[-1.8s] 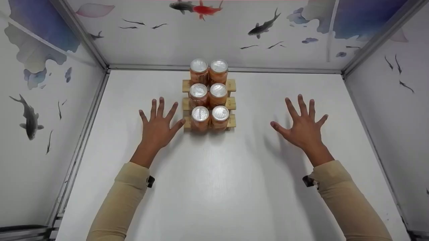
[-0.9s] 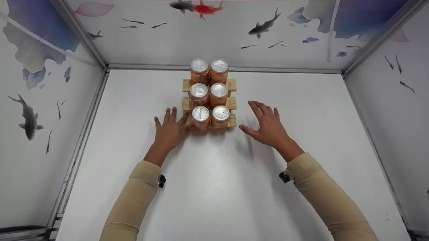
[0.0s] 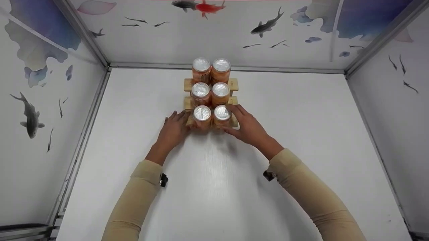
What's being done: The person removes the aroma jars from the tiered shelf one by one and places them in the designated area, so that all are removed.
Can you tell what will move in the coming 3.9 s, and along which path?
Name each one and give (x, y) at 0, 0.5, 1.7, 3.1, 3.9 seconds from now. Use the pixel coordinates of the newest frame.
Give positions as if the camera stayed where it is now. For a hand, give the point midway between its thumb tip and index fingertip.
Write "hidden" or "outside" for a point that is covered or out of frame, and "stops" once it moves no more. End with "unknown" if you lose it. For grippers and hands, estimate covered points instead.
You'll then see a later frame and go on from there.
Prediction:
orange jar with silver lid: (222, 116) (222, 116) (249, 110) (253, 110) (253, 111)
right hand: (226, 119) (223, 116) (252, 110) (256, 110) (257, 105)

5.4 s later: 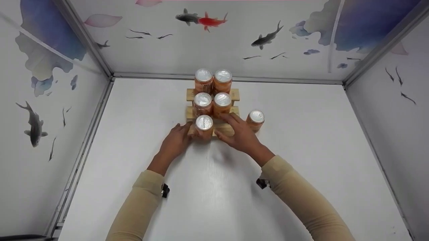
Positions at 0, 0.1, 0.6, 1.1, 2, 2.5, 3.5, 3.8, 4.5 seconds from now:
orange jar with silver lid: (204, 127) (204, 127) (204, 127) (204, 126) (204, 126) (204, 126) (211, 127) (215, 128) (229, 128)
right hand: (220, 124) (218, 125) (211, 126) (208, 126) (207, 125) (207, 125) (212, 128) (217, 128) (230, 128)

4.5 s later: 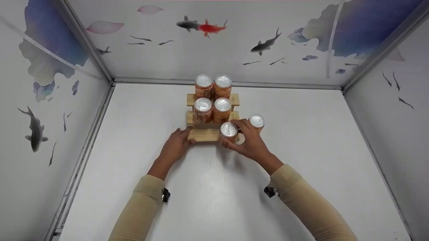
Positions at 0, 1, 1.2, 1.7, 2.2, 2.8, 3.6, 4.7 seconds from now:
orange jar with silver lid: (229, 133) (244, 134) (247, 134) (254, 136) (263, 138) (272, 132) (273, 125) (273, 125)
right hand: (230, 133) (246, 133) (249, 134) (257, 136) (266, 138) (274, 130) (275, 123) (274, 116)

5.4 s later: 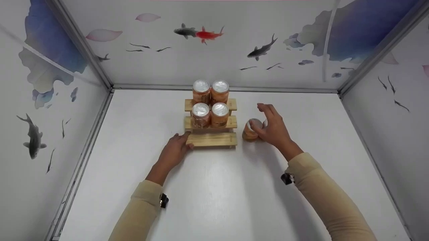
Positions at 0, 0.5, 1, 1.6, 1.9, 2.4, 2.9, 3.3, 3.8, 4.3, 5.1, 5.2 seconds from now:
orange jar with silver lid: (219, 114) (219, 114) (219, 114) (219, 114) (220, 114) (220, 114) (220, 114) (224, 114) (233, 114) (249, 113) (270, 112) (272, 112)
right hand: (256, 114) (242, 113) (234, 114) (225, 114) (224, 114) (222, 113) (222, 113) (225, 113) (236, 112) (252, 112) (272, 111) (275, 111)

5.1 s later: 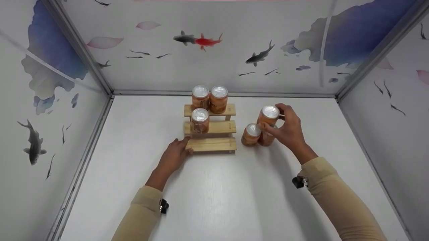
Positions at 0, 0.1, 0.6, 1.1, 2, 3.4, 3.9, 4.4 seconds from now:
orange jar with silver lid: (268, 116) (271, 117) (283, 118) (290, 119) (288, 129) (284, 133) stops
right hand: (271, 116) (273, 116) (286, 116) (292, 116) (290, 127) (287, 132) (288, 129) (283, 121)

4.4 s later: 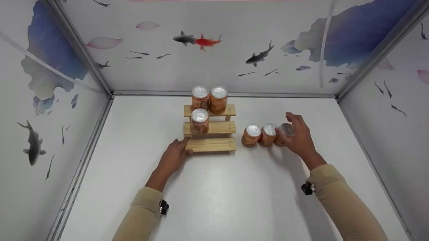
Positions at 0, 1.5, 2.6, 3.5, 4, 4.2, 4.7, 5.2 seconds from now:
right hand: (283, 122) (236, 119) (212, 120) (205, 120) stops

